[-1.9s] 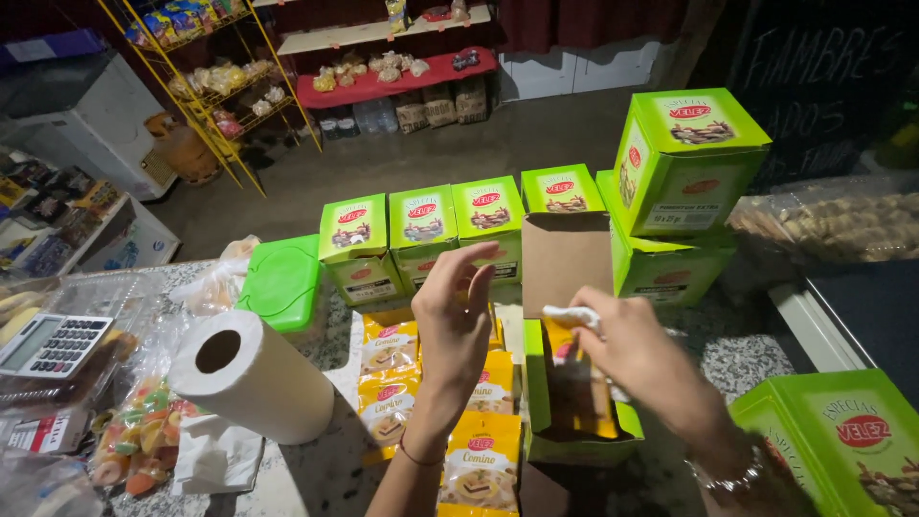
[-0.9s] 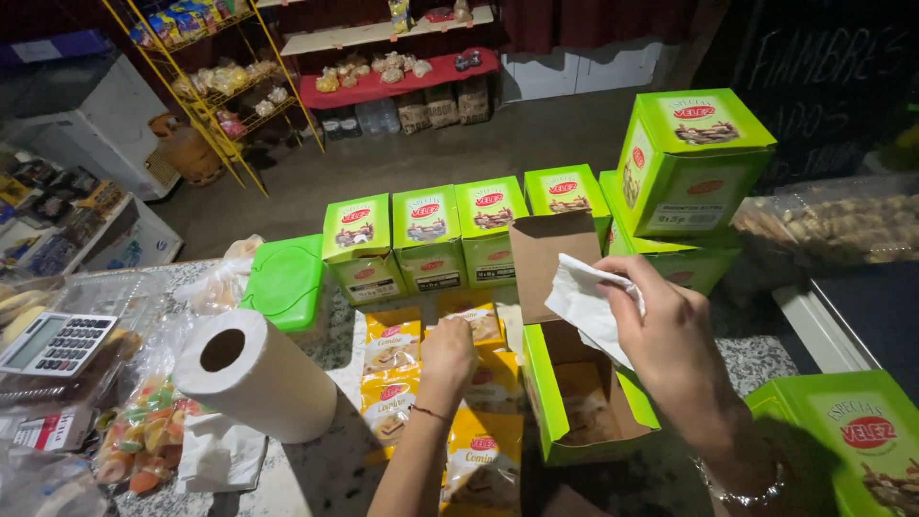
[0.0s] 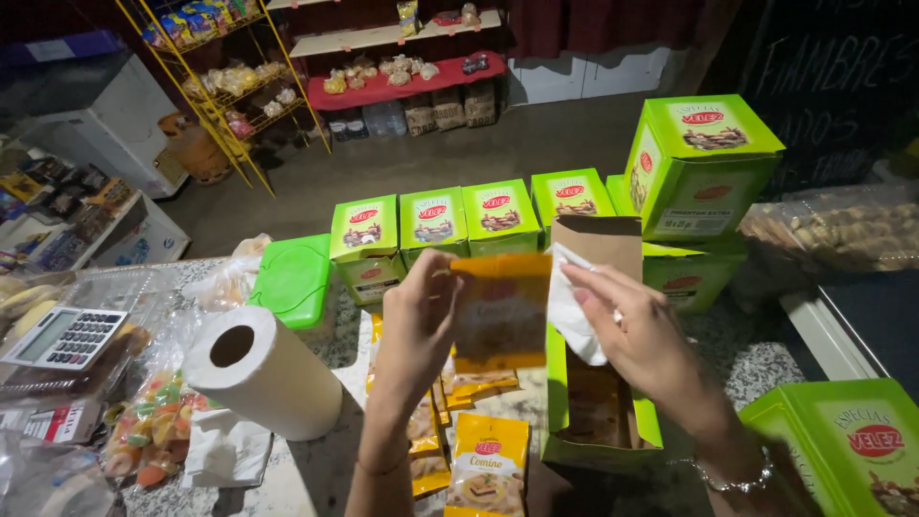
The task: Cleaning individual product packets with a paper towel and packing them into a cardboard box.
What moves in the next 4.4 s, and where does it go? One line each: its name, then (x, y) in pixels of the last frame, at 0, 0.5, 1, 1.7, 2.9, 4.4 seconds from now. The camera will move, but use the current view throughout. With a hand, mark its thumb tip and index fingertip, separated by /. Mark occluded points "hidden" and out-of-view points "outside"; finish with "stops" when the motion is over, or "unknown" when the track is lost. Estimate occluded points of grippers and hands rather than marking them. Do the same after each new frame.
white paper towel sheet: (574, 304) (578, 343) (539, 277) (584, 266) (575, 267) (552, 283)
yellow Comino spice packet: (500, 313) (517, 286) (499, 277) (503, 277) (515, 291) (510, 271)
left hand: (465, 289)/(468, 271) (507, 265)/(522, 259) (449, 248)/(507, 253) (444, 256)/(513, 245) (483, 269)/(530, 259) (462, 268)/(527, 263)
right hand: (585, 296)/(557, 279) (548, 307)/(546, 281) (566, 316)/(541, 294) (593, 299)/(565, 283) (537, 326)/(517, 269) (506, 354)/(499, 293)

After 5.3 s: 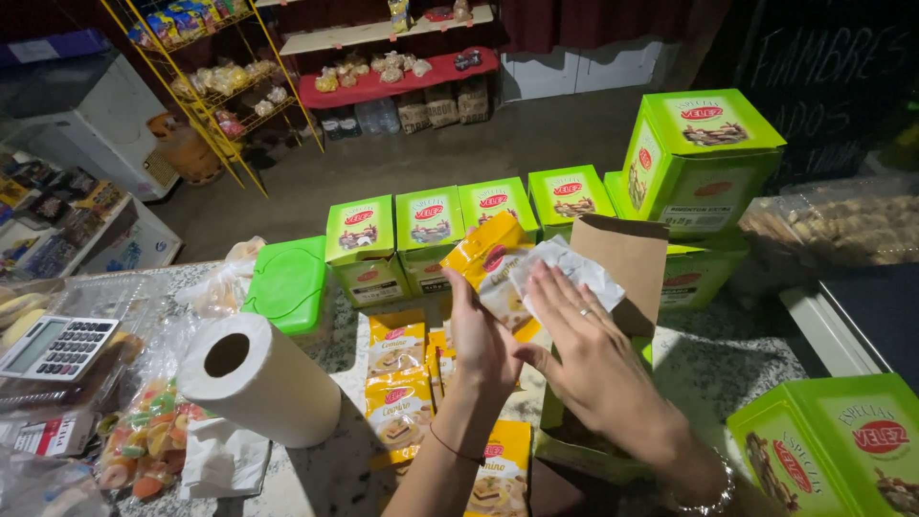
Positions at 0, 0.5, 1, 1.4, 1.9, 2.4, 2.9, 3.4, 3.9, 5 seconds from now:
white paper towel sheet: (572, 276) (545, 274) (594, 341) (617, 276) (547, 300) (571, 290) (601, 254) (540, 283) (574, 258) (548, 274)
yellow Comino spice packet: (500, 273) (522, 265) (529, 282) (503, 267) (500, 264) (498, 268) (510, 273) (508, 258) hidden (513, 259)
left hand: (448, 268)/(522, 252) (511, 263)/(501, 226) (520, 261)/(520, 265) (456, 243)/(492, 257) (465, 256)/(519, 247) (457, 254)/(503, 243) (459, 250)/(513, 239) (447, 262)/(521, 261) (493, 264)/(564, 251) (514, 265)/(497, 220)
right hand: (511, 355)/(527, 271) (571, 316)/(551, 264) (570, 303)/(573, 279) (626, 266)/(631, 258) (568, 352)/(526, 334) (578, 328)/(553, 329) (594, 302)/(579, 277) (511, 358)/(494, 291) (519, 401)/(522, 282) (557, 318)/(530, 274)

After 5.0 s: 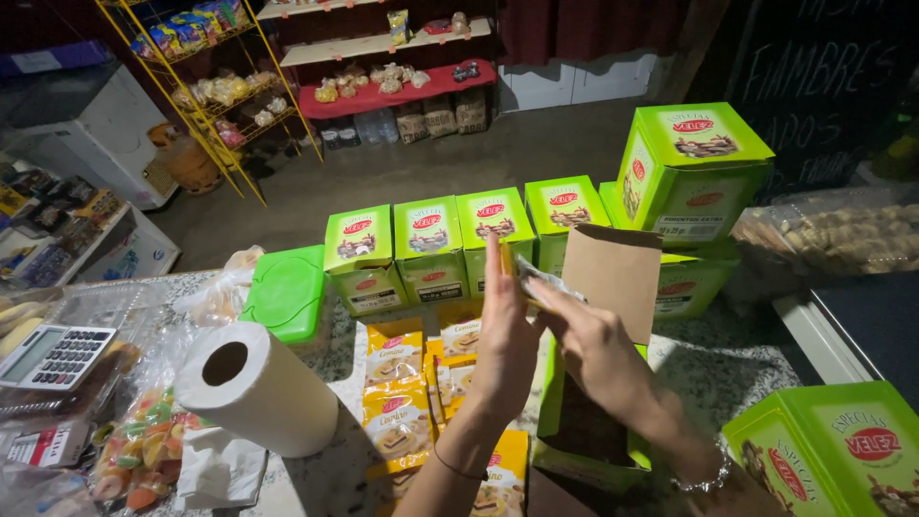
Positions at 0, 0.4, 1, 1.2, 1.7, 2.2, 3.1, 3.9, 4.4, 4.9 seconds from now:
white paper towel sheet: (543, 281) (594, 339) (609, 267) (554, 292) (575, 275) (615, 278) (653, 377) (613, 334) (607, 270) (616, 262)
yellow Comino spice packet: (508, 267) (548, 285) (526, 282) (518, 278) (514, 278) (568, 316) (605, 376) (570, 392) stops
yellow Comino spice packet: (461, 330) (461, 330) (461, 330) (461, 330) (461, 330) (461, 330) (461, 330) (461, 330) (472, 321) (466, 275)
left hand: (508, 273)/(492, 228) (546, 284)/(489, 237) (461, 263)/(515, 266) (472, 271)/(538, 254) (472, 272)/(560, 254) (513, 279)/(528, 313) (580, 316)/(564, 290) (545, 290)/(522, 272) (479, 326)/(445, 314) (462, 299)/(463, 291)
right hand: (553, 325)/(525, 282) (579, 299)/(572, 271) (642, 267)/(655, 262) (562, 333)/(546, 302) (513, 366)/(515, 276) (625, 267)/(607, 251) (605, 339)/(603, 332) (578, 339)/(583, 274) (596, 285)/(614, 229) (601, 277)/(613, 260)

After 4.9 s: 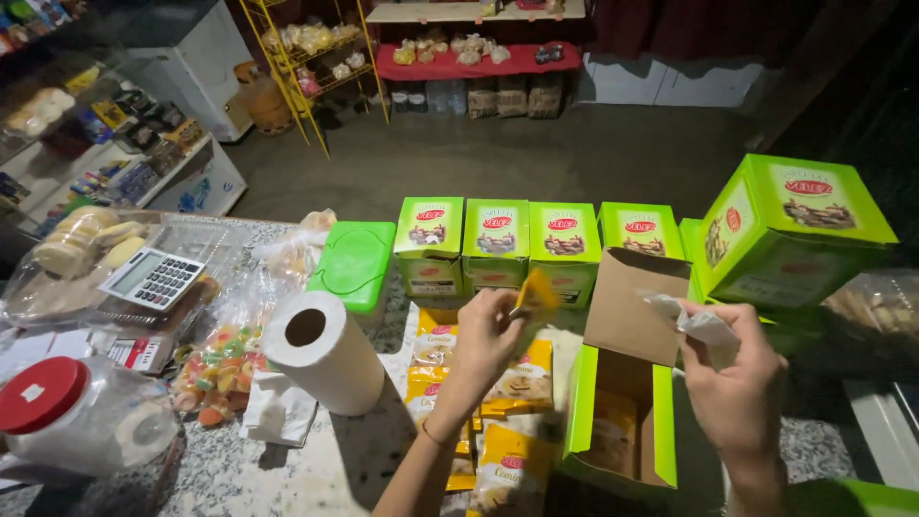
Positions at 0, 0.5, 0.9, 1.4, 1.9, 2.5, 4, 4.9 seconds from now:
white paper towel sheet: (695, 322) (640, 319) (575, 339) (614, 338) (615, 352) (637, 350) (617, 325) (606, 323)
yellow Comino spice packet: (536, 297) (579, 330) (550, 313) (553, 325) (552, 321) (557, 324) (572, 329) (572, 337)
left hand: (524, 317)/(527, 309) (556, 318)/(561, 321) (522, 305)/(576, 311) (520, 302)/(570, 305) (517, 300)/(569, 296) (517, 303)/(561, 297) (569, 323)/(610, 315) (544, 315)/(582, 313)
right hand: (675, 332)/(692, 320) (633, 340)/(647, 317) (607, 398)/(549, 330) (632, 381)/(581, 321) (631, 399)/(578, 339) (678, 390)/(620, 325) (565, 393)/(595, 299) (632, 368)/(588, 312)

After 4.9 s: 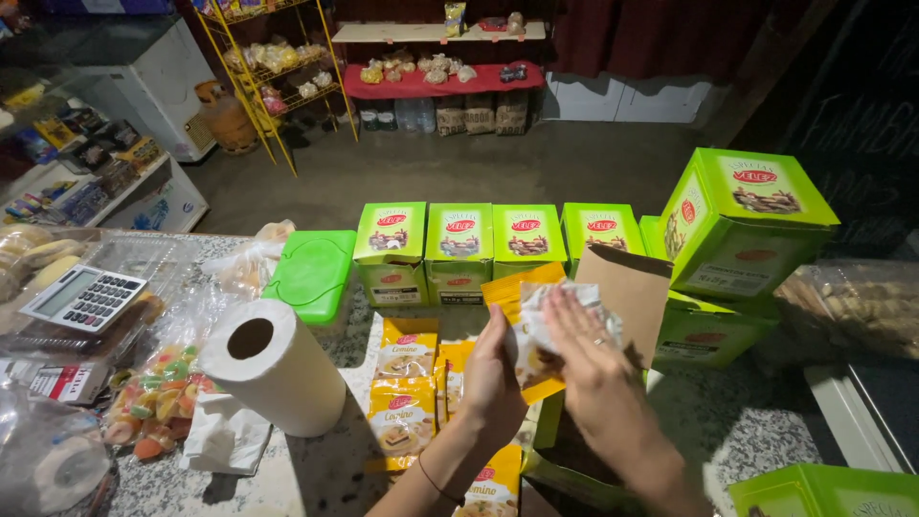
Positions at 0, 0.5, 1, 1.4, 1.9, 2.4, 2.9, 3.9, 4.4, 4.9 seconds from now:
white paper towel sheet: (567, 316) (540, 355) (536, 362) (588, 314) (574, 328) (606, 333) (617, 324) (524, 353) (527, 363) (548, 334)
yellow Comino spice packet: (531, 330) (514, 310) (507, 304) (508, 310) (551, 305) (540, 321) (526, 316) (504, 303) (504, 305) (505, 310)
left hand: (503, 310)/(543, 307) (476, 294)/(534, 314) (466, 291)/(522, 295) (464, 294)/(518, 287) (529, 315)/(534, 271) (527, 315)/(516, 329) (503, 304)/(539, 302) (455, 292)/(547, 318) (446, 289)/(506, 280) (452, 291)/(515, 275)
right hand: (595, 362)/(548, 305) (560, 398)/(506, 349) (563, 401)/(504, 352) (600, 360)/(584, 290) (561, 352)/(568, 311) (575, 340)/(575, 326) (596, 326)/(604, 301) (565, 394)/(499, 340) (587, 413)/(505, 350) (583, 379)/(528, 317)

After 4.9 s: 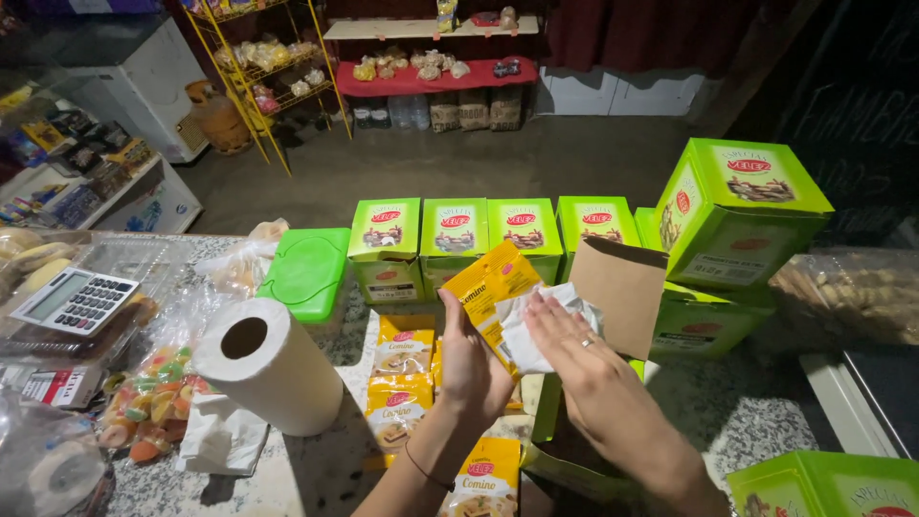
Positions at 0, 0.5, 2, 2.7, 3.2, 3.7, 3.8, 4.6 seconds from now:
white paper towel sheet: (546, 327) (563, 323) (534, 328) (626, 338) (700, 363) (593, 388) (608, 438) (623, 385)
yellow Comino spice packet: (503, 304) (517, 310) (520, 302) (555, 298) (640, 372) (582, 431) stops
yellow Comino spice packet: (454, 373) (454, 373) (454, 373) (454, 373) (454, 373) (454, 373) (454, 373) (499, 378)
left hand: (448, 286)/(512, 269) (464, 290)/(534, 271) (463, 301)/(527, 260) (532, 318)/(530, 281) (508, 331)/(520, 311) (468, 359)/(463, 353) (470, 364)/(465, 353) (474, 354)/(476, 351)
right hand: (582, 372)/(526, 311) (606, 359)/(542, 309) (510, 399)/(542, 335) (604, 331)/(618, 338) (656, 351)/(665, 304) (580, 402)/(568, 390) (592, 397)/(578, 395) (624, 370)/(619, 347)

